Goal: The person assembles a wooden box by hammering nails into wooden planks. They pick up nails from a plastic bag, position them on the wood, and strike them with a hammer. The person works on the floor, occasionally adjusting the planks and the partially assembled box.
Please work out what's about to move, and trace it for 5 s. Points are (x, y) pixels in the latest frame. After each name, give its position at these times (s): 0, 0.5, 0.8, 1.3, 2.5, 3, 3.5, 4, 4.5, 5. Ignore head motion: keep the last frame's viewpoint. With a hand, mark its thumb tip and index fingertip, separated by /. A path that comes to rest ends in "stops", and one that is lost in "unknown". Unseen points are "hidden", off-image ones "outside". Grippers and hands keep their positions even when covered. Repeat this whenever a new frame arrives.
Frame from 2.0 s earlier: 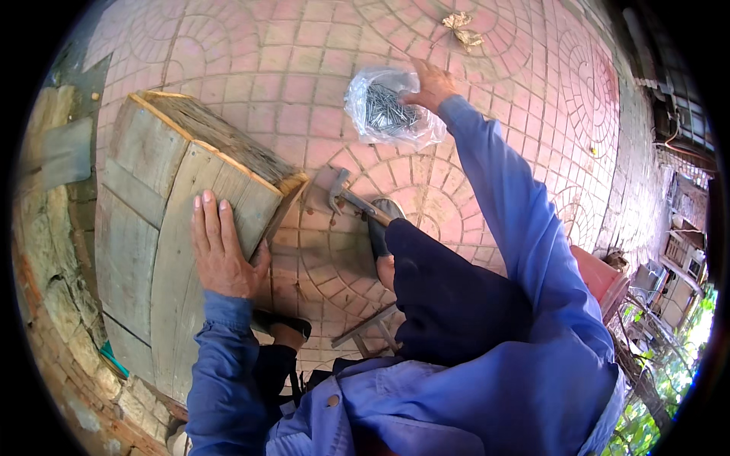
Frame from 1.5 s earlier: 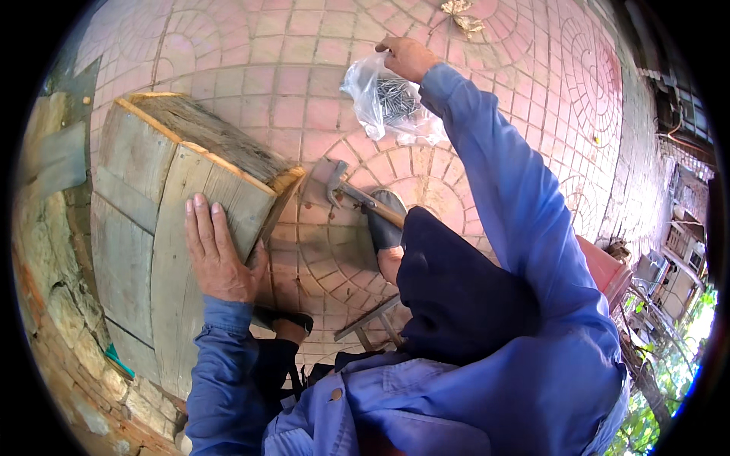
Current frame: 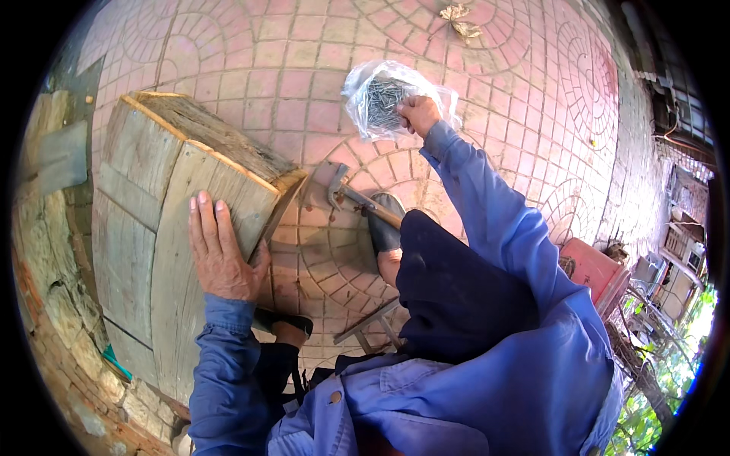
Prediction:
left hand: (254, 242)/(221, 199) (253, 241)/(220, 200) (253, 239)/(222, 196) (254, 242)/(221, 199) (253, 240)/(220, 198) (253, 241)/(221, 201) (252, 239)/(220, 199) (253, 242)/(221, 200) (253, 243)/(220, 200) (290, 258)/(295, 232)
right hand: (396, 108)/(396, 112) (396, 102)/(397, 110) (361, 94)/(366, 102) (347, 107)/(355, 98) (332, 126)/(349, 102) (384, 85)/(381, 90) (389, 106)/(393, 89) (375, 116)/(365, 109) (395, 96)/(398, 94) (379, 166)/(363, 152)

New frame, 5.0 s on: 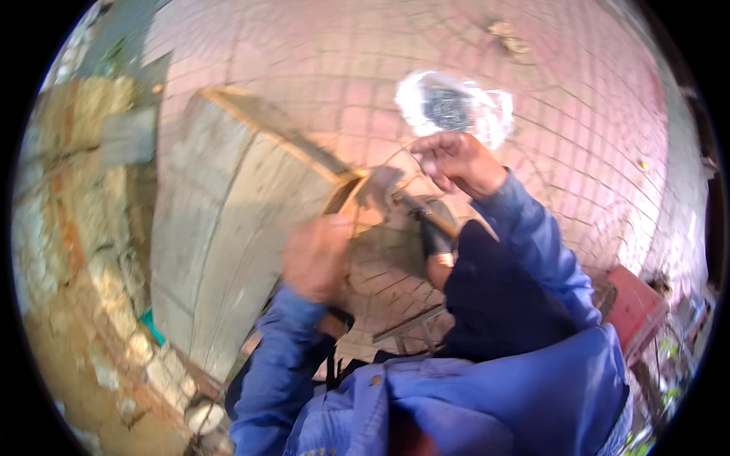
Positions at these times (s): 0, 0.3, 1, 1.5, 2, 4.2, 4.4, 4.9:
claw hammer with wooden handle: (420, 209) (420, 209) (414, 201) (418, 202) (417, 149) (355, 154) (326, 152) (280, 123)
small steel nail: (408, 149) (390, 237) (293, 196) (290, 172) (300, 163) hidden hidden hidden
left hand: (341, 243)/(348, 218) (387, 263)/(393, 241) (301, 196)/(299, 192) (298, 175)/(296, 174) (306, 169)/(300, 169) (307, 184)/(272, 164) stops
right hand: (428, 169)/(416, 156) (407, 245)/(381, 210) (436, 222)/(437, 205) (439, 227)/(438, 209) (441, 190)/(441, 183) (380, 213)/(400, 216) (357, 231)/(381, 237) (318, 227)/(349, 244)

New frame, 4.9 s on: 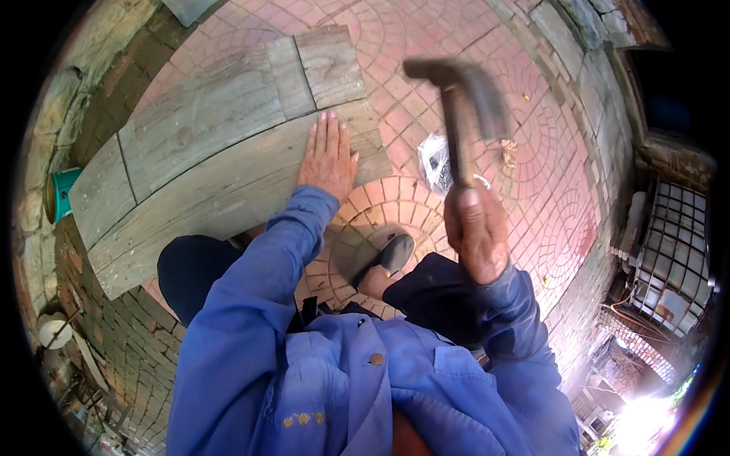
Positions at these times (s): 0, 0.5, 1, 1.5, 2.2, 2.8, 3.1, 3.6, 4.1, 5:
claw hammer with wooden handle: (460, 131) (462, 133) (431, 155) (428, 168) (510, 130) (493, 146) (440, 180) (380, 233) (391, 233) (415, 232)
left hand: (355, 154)/(344, 122) (353, 154)/(344, 123) (353, 155)/(344, 122) (352, 154)/(344, 122) (350, 155)/(343, 122) (351, 154)/(343, 122) (348, 151)/(342, 118) (336, 147)/(333, 117) stops
right hand: (465, 192)/(450, 210) (470, 189)/(454, 212) (446, 198)/(438, 223) (434, 203)/(425, 225) (499, 185)/(463, 207) (484, 196)/(455, 217) (452, 209)/(459, 211) (387, 231)/(392, 222) (365, 169)/(370, 168) (440, 176)/(442, 173)

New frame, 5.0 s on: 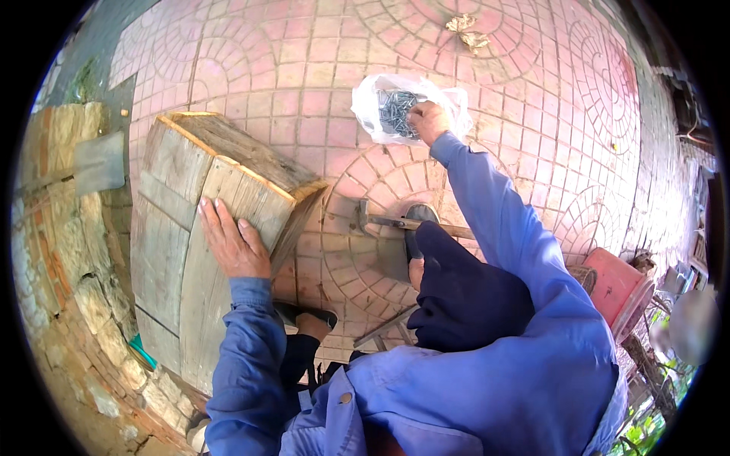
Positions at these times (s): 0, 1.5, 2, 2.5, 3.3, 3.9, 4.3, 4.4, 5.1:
claw hammer with wooden handle: (394, 221) hidden (391, 216) (406, 184) (344, 197) (346, 181) (356, 167) (357, 180) (333, 192)
small steel nail: hidden (312, 245) (271, 206) (279, 199) (287, 192) hidden hidden hidden hidden
left hand: (241, 221)/(218, 198) (301, 245)/(304, 240) (273, 209)/(269, 207) (282, 202)/(277, 200) (288, 204)/(285, 198) (263, 201)/(231, 185) stops
right hand: (409, 117)/(411, 111) (353, 235)/(354, 240) (413, 228)/(410, 215) (418, 212)/(418, 199) (354, 264)/(378, 251) (363, 255)/(382, 246) (357, 269)/(365, 257) (358, 271)/(370, 261) (344, 259)/(364, 253)

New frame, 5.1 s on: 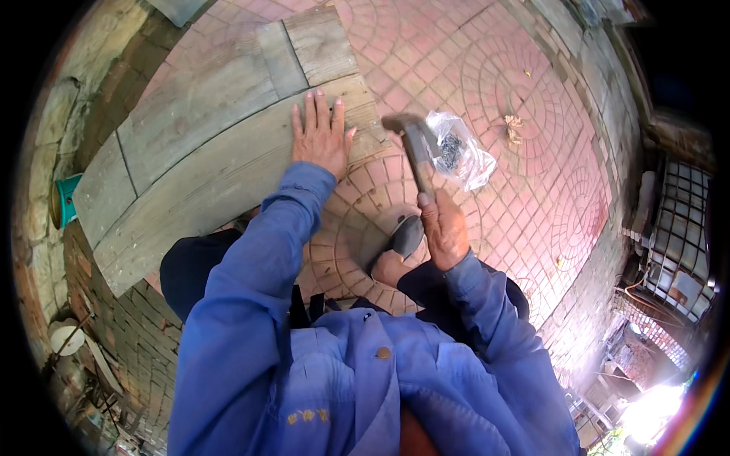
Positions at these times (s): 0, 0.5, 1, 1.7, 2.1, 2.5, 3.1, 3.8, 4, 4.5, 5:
claw hammer with wooden handle: (417, 160) (436, 148) (434, 142) (551, 187) (488, 137) (429, 172) (414, 181) (464, 251) (477, 270) (446, 292) hidden
left hand: (352, 132)/(339, 102) (350, 129)/(338, 99) (351, 127)/(337, 99) (352, 131)/(338, 101) (351, 127)/(337, 98) (353, 131)/(340, 101) (468, 287)/(466, 273) (499, 380)/(506, 354) (489, 370)/(495, 343) (478, 373)/(485, 350) (195, 342)/(173, 312)
right hand: (426, 199)/(429, 206) (439, 192)/(440, 204) (435, 189)/(430, 193) (489, 218)/(462, 198) (464, 195)/(444, 200) (420, 196)/(414, 212) (402, 202)/(405, 198) (508, 253)/(514, 243) (470, 247)/(477, 238) (461, 272)/(467, 266) (548, 178)/(550, 160)

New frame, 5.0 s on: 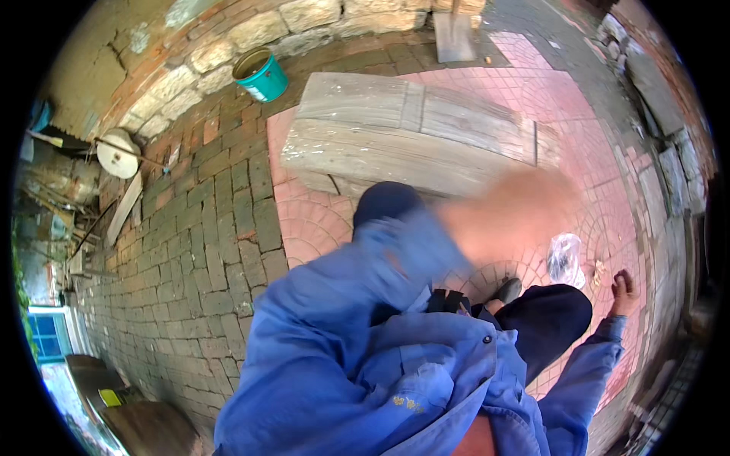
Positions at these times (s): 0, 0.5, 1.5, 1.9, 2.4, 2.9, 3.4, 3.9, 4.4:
weathered wooden box: (420, 135) (443, 151) (455, 163) (456, 152) (450, 134) (453, 140) (443, 113) (444, 90) (445, 85)
left hand: (540, 207)/(542, 185) (308, 144)/(305, 149) (302, 139)/(305, 142) (294, 110)/(294, 115) (317, 62)/(315, 69) (312, 92)/(308, 96) (343, 78)/(310, 70) (373, 115)/(367, 76) (368, 92)/(363, 65)
right hand: (636, 291)/(639, 282) (536, 219)/(526, 226) (519, 196)/(508, 207) (542, 145)/(538, 155) (539, 142)/(537, 146) (472, 182)/(462, 186) (497, 125)/(493, 122) (473, 64)/(472, 71) (469, 58)/(466, 61)

